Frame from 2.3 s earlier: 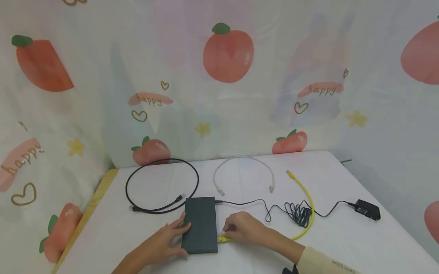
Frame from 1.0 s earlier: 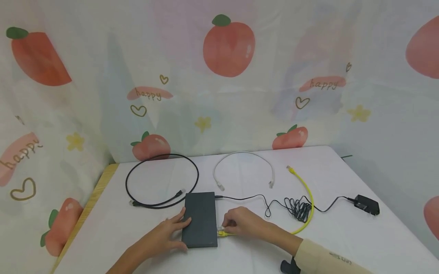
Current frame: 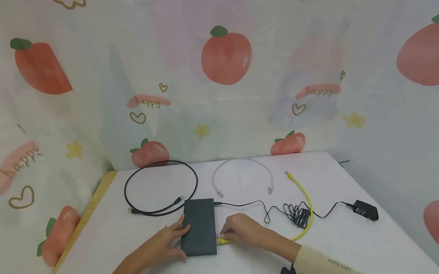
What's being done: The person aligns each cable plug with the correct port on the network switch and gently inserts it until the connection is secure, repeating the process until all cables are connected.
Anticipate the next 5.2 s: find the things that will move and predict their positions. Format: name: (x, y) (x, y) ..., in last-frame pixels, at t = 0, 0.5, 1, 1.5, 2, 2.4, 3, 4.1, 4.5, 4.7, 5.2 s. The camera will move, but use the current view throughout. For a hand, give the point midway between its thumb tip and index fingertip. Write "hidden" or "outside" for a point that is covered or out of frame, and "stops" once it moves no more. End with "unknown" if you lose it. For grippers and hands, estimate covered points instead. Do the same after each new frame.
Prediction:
light gray Ethernet cable: (221, 235) (220, 235) (220, 235) (220, 234) (221, 234) (220, 233) (220, 234) (273, 238) stops
light gray Ethernet cable: (243, 158) (243, 158) (243, 158) (243, 158) (243, 158) (243, 158) (243, 158) (243, 158) (243, 158) (243, 158) (253, 158)
right hand: (231, 236) (230, 235) (230, 235) (230, 234) (230, 234) (228, 234) (226, 233) (227, 199) (225, 188) (225, 191) (232, 179)

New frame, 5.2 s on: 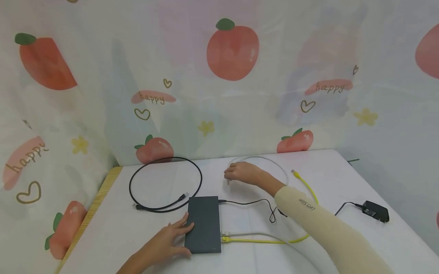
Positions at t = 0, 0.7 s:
light gray Ethernet cable: (259, 157) (281, 146)
right hand: (237, 177) (284, 98)

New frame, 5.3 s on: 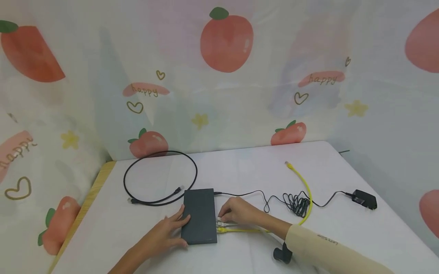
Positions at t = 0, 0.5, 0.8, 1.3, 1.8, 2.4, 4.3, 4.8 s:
light gray Ethernet cable: (270, 236) (253, 231) stops
right hand: (228, 219) (224, 209) (207, 192) (186, 184) stops

